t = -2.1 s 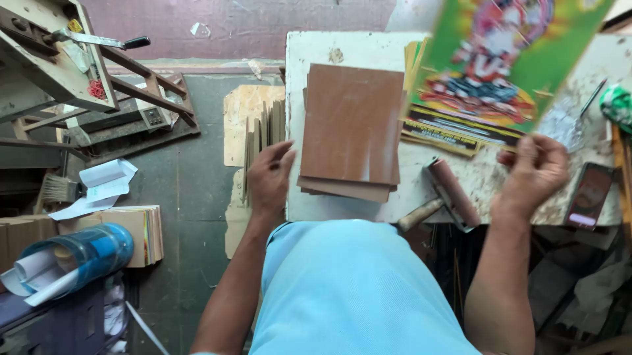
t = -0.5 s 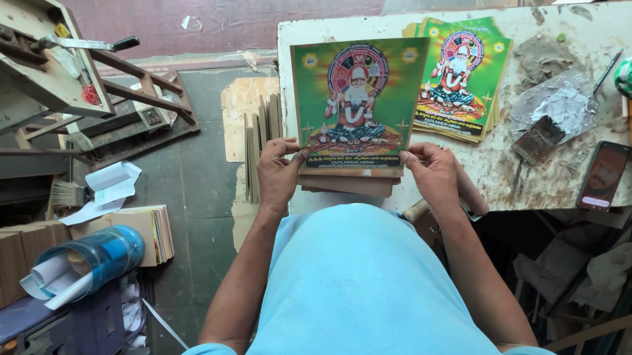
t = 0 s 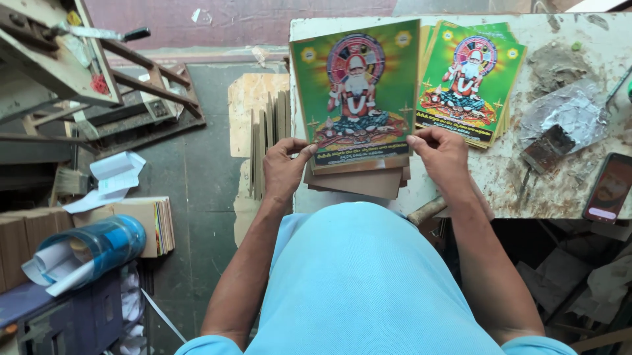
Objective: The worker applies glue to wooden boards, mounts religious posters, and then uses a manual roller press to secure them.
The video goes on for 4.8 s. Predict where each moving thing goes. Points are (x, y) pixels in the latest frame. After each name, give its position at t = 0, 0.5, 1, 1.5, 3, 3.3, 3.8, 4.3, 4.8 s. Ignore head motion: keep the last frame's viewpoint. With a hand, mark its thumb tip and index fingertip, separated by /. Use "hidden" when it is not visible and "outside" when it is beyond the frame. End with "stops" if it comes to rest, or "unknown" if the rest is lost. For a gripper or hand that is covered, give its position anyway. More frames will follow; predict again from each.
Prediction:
green religious poster: (357, 97) (360, 104) (359, 104) (360, 103) (359, 110) (355, 112) (355, 111) stops
left hand: (314, 148)/(308, 146) (315, 152)/(309, 151) (314, 151)/(307, 150) (315, 150)/(308, 150) (317, 146)/(307, 150) (313, 104)/(304, 108) (310, 65)/(305, 70) stops
right hand: (410, 138)/(413, 137) (408, 148)/(412, 149) (406, 147)/(412, 148) (405, 147)/(412, 149) (406, 146)/(412, 152) (402, 105)/(411, 108) (397, 65)/(403, 65) (396, 63)/(407, 64) (397, 59)/(406, 61)

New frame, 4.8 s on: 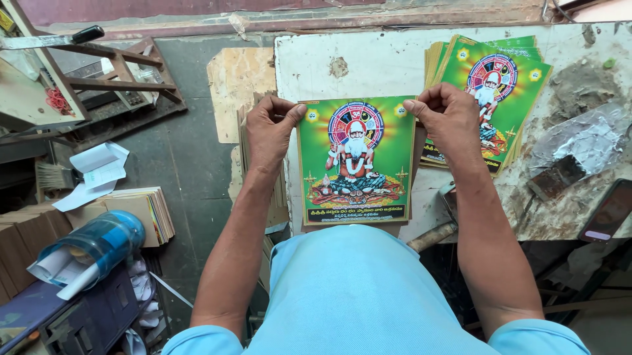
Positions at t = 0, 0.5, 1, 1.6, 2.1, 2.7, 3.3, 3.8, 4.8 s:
green religious poster: (355, 160) (356, 160) (358, 161) (358, 163) (357, 161) (361, 176) (357, 161) (360, 146) (348, 156)
hand roller with wooden handle: (444, 222) (444, 222) (444, 222) (444, 222) (444, 222) (444, 222) (444, 222) (470, 210) (385, 209)
left hand: (304, 109)/(296, 110) (304, 109)/(296, 110) (305, 109)/(296, 111) (305, 110)/(296, 113) (304, 108)/(294, 112) (314, 194)/(301, 189) (310, 181)/(299, 176) (317, 197)/(302, 185) (304, 217)/(293, 187)
right hand: (408, 104)/(418, 104) (408, 104)/(416, 107) (411, 105)/(418, 106) (412, 107)/(419, 109) (408, 110)/(434, 99) (404, 205)/(430, 205) (404, 251)/(431, 249) (457, 238)/(446, 226) (396, 206)/(390, 193)

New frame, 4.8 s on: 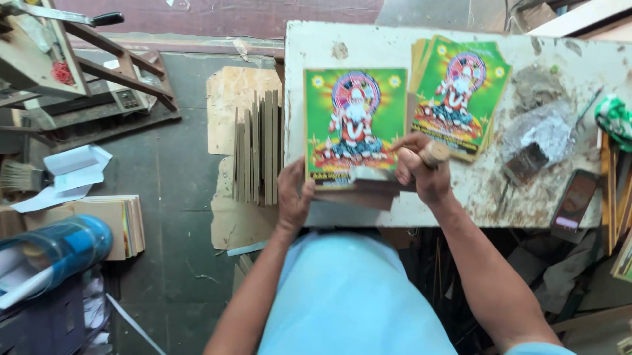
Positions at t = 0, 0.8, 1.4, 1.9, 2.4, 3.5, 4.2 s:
green religious poster: (355, 126) (346, 139) (343, 126) (346, 139) (343, 142) (351, 140) (350, 137)
hand roller with wooden handle: (387, 174) (367, 185) (364, 138) (352, 191) (347, 180) (340, 83) (426, 69)
left hand: (312, 182)/(302, 157) (306, 190)/(300, 159) (307, 182)/(304, 152) (304, 190)/(302, 159) (362, 230)/(371, 204) (363, 210)/(372, 190) (366, 214)/(368, 187)
right hand: (400, 157)/(395, 148) (386, 167)/(385, 170) (393, 103)/(386, 94) (356, 164)/(356, 168) (346, 150)/(350, 154) (332, 51)/(337, 61) (466, 41)/(464, 44)

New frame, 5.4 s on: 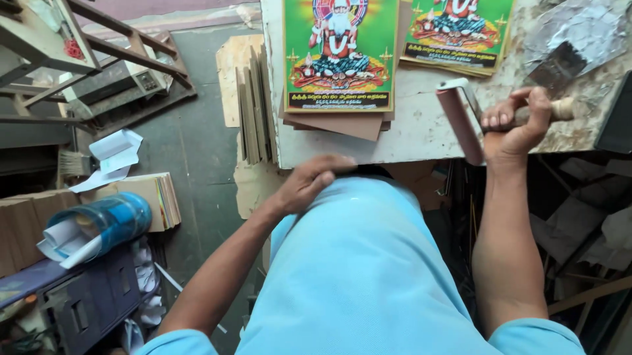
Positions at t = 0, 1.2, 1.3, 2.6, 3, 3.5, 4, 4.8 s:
green religious poster: (340, 44) (329, 36) (329, 33) (473, 41) outside outside outside outside
brown wooden board: (341, 125) (341, 125) (341, 125) (341, 125) (341, 125) (341, 125) (341, 125) (307, 44)
hand roller with wooden handle: (474, 119) (446, 120) stops
flat metal glue scraper: (557, 68) (557, 68) (557, 68) (557, 68) (557, 68) (557, 68) (531, 40) (573, 23)
left hand: (333, 179)/(350, 165) (290, 102)/(253, 72) (287, 98)/(254, 70) (226, 104)/(209, 90) (246, 138)/(238, 126) (253, 151)/(239, 144) (244, 97)/(232, 92) (268, 98)/(242, 81)
right hand: (536, 92)/(514, 102) (401, 138)/(418, 104) (401, 109)/(416, 85) (456, 117)/(443, 109) outside outside (503, 84)/(524, 39) (571, 20)/(565, 14)

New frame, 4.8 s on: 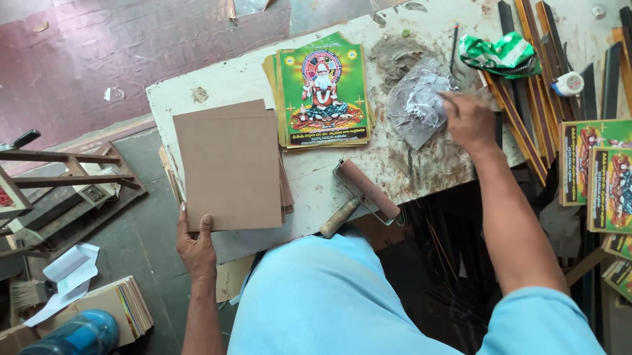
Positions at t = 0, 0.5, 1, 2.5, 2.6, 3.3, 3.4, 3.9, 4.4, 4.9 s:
brown wooden board: (230, 172) (229, 168) (253, 164) (245, 157) (249, 159) (259, 155) (255, 156) (248, 152) (253, 150) (265, 151)
flat metal glue scraper: (446, 104) (431, 133) (267, 159) (217, 212) (232, 209) (279, 211) (276, 214) (261, 173) (220, 169) (204, 160)
left hand: (209, 216)/(186, 203) (214, 215)/(180, 196) (248, 222)/(202, 196) (245, 234)/(211, 203) (245, 234)/(212, 203) (239, 227)/(213, 208) (226, 226)/(209, 209) (182, 212)/(211, 187) (189, 205)/(216, 177) (196, 204)/(232, 174)
right hand: (446, 100)/(441, 94) (437, 135)/(427, 128) (282, 156)/(274, 145) (242, 208)/(240, 202) (262, 198)/(258, 199) (297, 200)/(294, 194) (295, 203)/(293, 196) (276, 159)/(272, 157) (231, 158)/(237, 153) (226, 157)/(228, 154)

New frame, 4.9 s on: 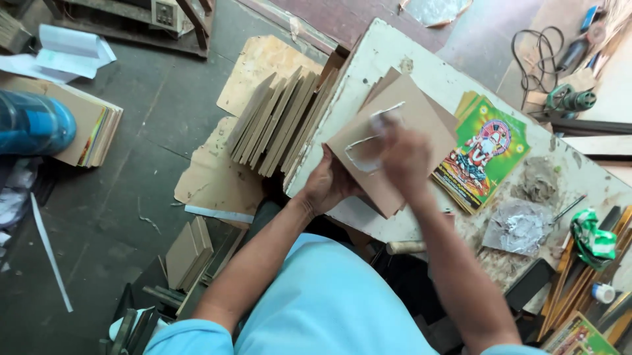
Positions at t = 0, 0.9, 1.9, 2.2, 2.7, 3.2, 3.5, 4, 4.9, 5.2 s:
brown wooden board: (389, 146) (386, 145) (385, 144) (385, 145) (383, 138) (381, 135) (382, 132) (379, 136) (365, 143) (369, 155)
flat metal glue scraper: (383, 123) (332, 158) (412, 145) (413, 148) (416, 153) (418, 157) (400, 187) (387, 157) (445, 120) (441, 166)
left hand: (322, 141)/(363, 143) (325, 148)/(368, 158) (328, 144)/(369, 155) (328, 146)/(366, 152) (333, 148)/(367, 155) (337, 147)/(359, 141) (337, 147)/(355, 139) (336, 147)/(355, 141) (313, 147)/(335, 149) (312, 127)/(357, 136)
right hand: (387, 132)/(388, 131) (337, 168)/(324, 149) (418, 151)/(416, 148) (408, 172)/(403, 164) (417, 168)/(414, 167) (430, 166)/(432, 167) (412, 190)/(396, 177) (399, 172)/(393, 159) (455, 119)/(453, 113) (454, 167)/(448, 157)

